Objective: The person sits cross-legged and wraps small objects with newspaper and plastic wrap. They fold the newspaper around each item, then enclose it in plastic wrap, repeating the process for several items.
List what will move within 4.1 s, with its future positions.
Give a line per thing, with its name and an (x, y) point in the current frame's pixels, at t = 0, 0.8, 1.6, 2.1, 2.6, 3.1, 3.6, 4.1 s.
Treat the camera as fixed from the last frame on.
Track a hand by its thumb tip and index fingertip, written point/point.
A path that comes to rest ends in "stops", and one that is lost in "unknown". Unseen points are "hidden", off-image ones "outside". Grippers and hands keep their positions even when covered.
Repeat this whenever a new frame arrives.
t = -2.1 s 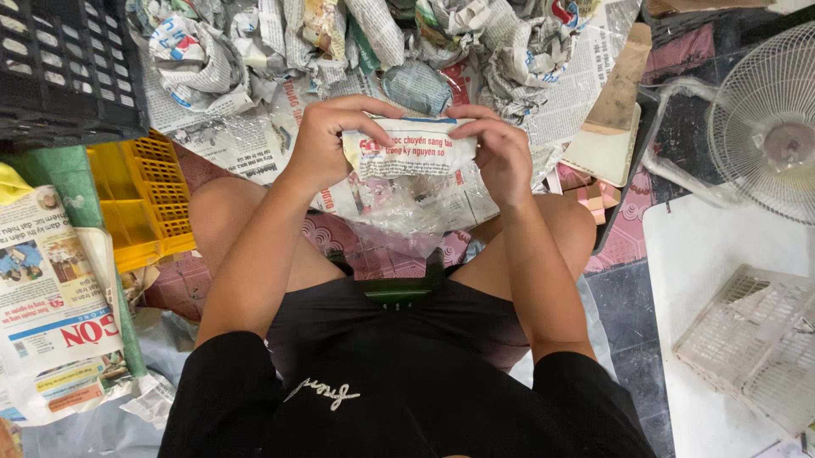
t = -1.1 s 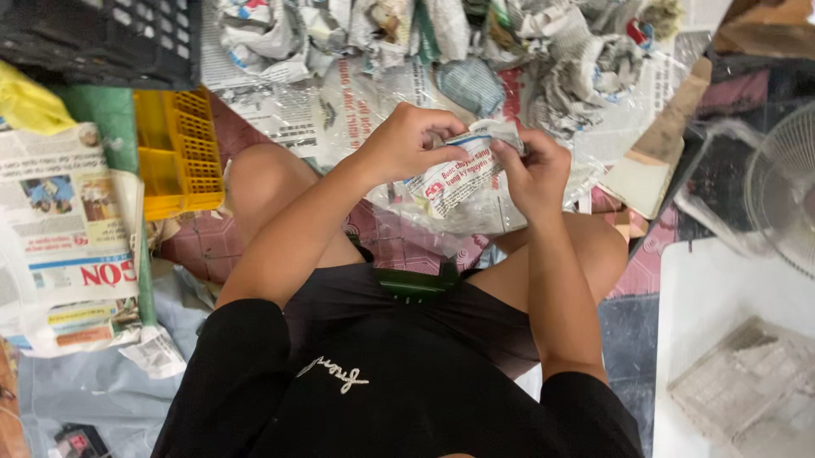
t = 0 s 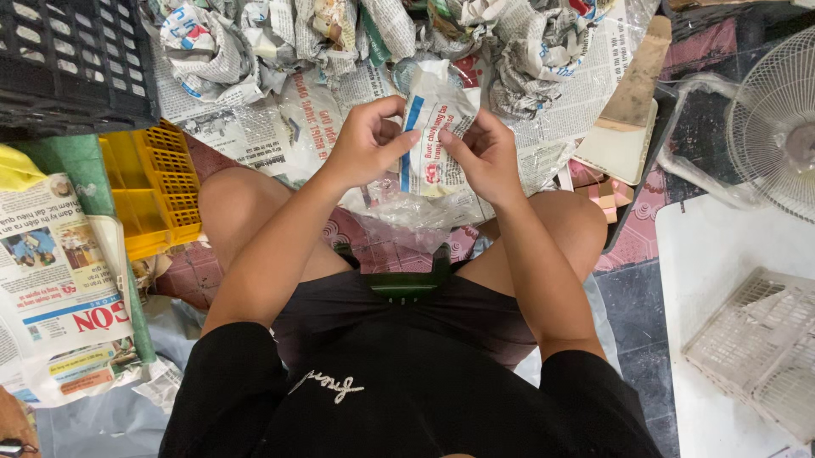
newspaper piece with red headline: (436, 131) (429, 145) (436, 140) (430, 139) (422, 141) (260, 205) hidden hidden
left hand: (417, 134)/(417, 123) (395, 135)/(426, 130) (408, 136)/(429, 129) (405, 147)/(424, 128) (411, 140)/(413, 128) (243, 191)/(234, 177) outside (358, 134)/(356, 100)
right hand: (443, 137)/(446, 116) (437, 144)/(436, 120) (448, 141)/(448, 124) (443, 141)/(447, 112) (442, 134)/(439, 124) (365, 225)/(344, 181) (318, 281)/(285, 235) (416, 184)/(402, 158)

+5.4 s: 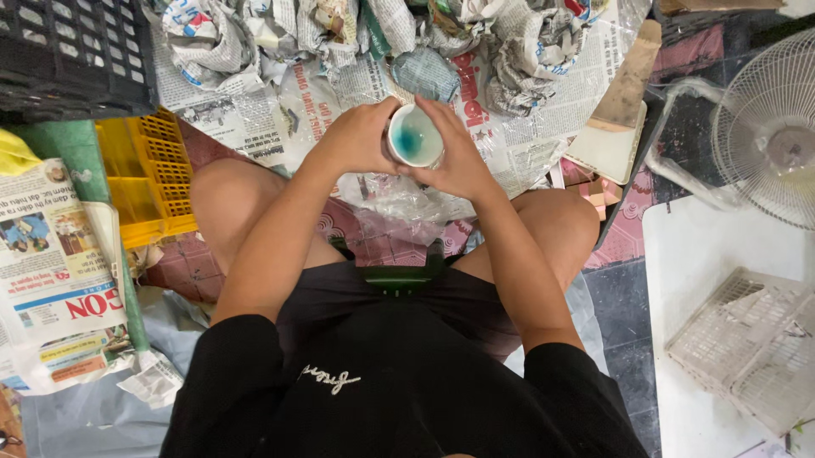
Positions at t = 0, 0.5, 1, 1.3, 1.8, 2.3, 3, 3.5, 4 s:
white cup with blue inside: (415, 136) (335, 139) (338, 134) (341, 125) stops
newspaper piece with light blue panel: (425, 75) (425, 75) (425, 75) (425, 75) (425, 75) (432, 72) (425, 92) (434, 107) (443, 122)
glossy black cup: hidden hidden hidden hidden hidden hidden hidden (397, 89) (399, 112)
left hand: (405, 171)/(399, 117) (337, 174)/(327, 121) (335, 168)/(328, 107) (304, 159)/(287, 91) (430, 146)/(445, 113) (437, 164)/(455, 134) (408, 116)/(414, 90) (411, 107)/(395, 66) (410, 94)/(389, 95)
right hand: (403, 174)/(417, 96) (396, 151)/(407, 95) (392, 162)/(398, 106) (401, 157)/(401, 110) (429, 128)/(434, 77) (436, 107)/(463, 64) (446, 102)/(447, 100) (474, 118)/(452, 99) (490, 107)/(468, 107)

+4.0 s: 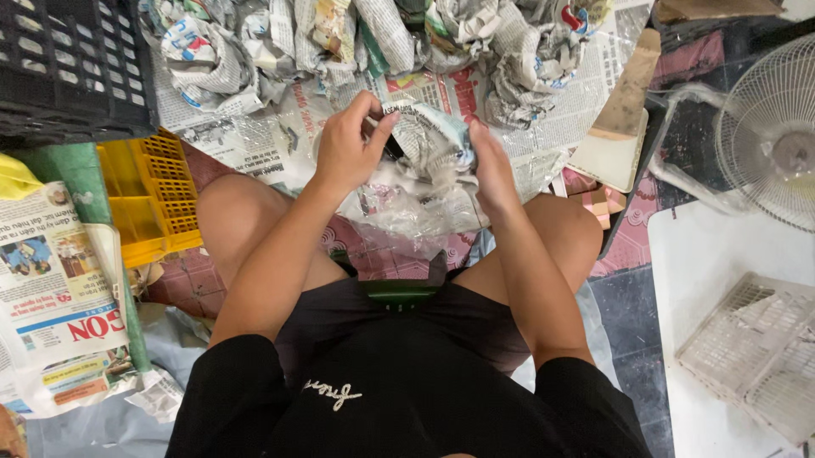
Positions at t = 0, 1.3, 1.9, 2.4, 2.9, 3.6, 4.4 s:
newspaper piece with light blue panel: (430, 146) (450, 111) (414, 164) (403, 170) (402, 172) (396, 174) (410, 156)
glossy black cup: (387, 137) (428, 173) hidden hidden hidden hidden hidden
left hand: (397, 119)/(376, 122) (411, 156)/(412, 144) (386, 141)/(399, 111) (367, 132)/(376, 109) (368, 120)/(355, 109) (330, 91)/(319, 81) (363, 114)/(361, 99)
right hand: (479, 127)/(457, 127) (515, 107)/(497, 92) (477, 133)/(440, 123) (438, 147)/(442, 139) (449, 143)/(445, 142) (461, 139)/(458, 142) (483, 127)/(475, 123)

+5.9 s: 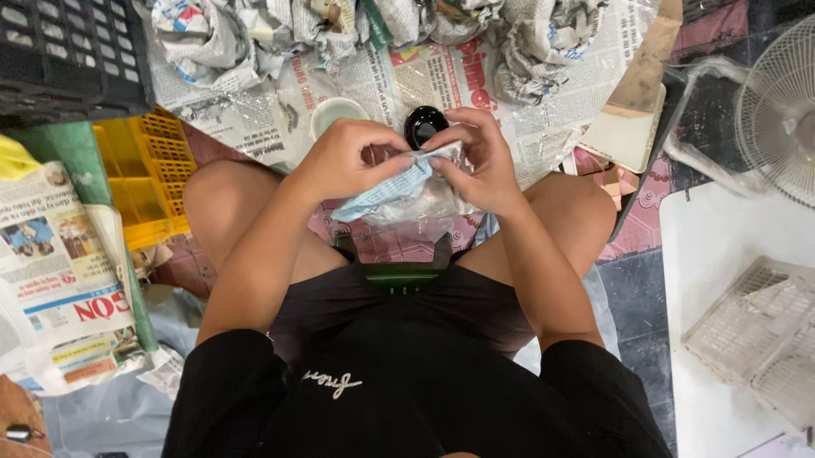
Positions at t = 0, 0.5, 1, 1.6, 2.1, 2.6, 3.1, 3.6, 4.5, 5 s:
newspaper piece with light blue panel: (401, 184) (412, 173) (424, 169) (429, 134) (423, 102) (427, 121) (425, 146) (434, 117) (426, 126) (423, 129)
left hand: (407, 163)/(408, 149) (410, 152)/(410, 137) (409, 147)/(406, 137) (406, 131)/(402, 127) (385, 102)/(388, 94) (373, 112)/(383, 97) (360, 118)/(374, 129) (405, 128)/(395, 73) (395, 107)/(392, 97) (393, 119)/(394, 100)
right hand: (434, 163)/(451, 113) (433, 150)/(430, 138) (471, 126)/(468, 125) (504, 133)/(494, 74) (457, 122)/(453, 119) (476, 127)/(477, 93) (496, 137)/(469, 133) (461, 129)/(486, 79) (443, 145)/(446, 116) (445, 138)/(450, 111)

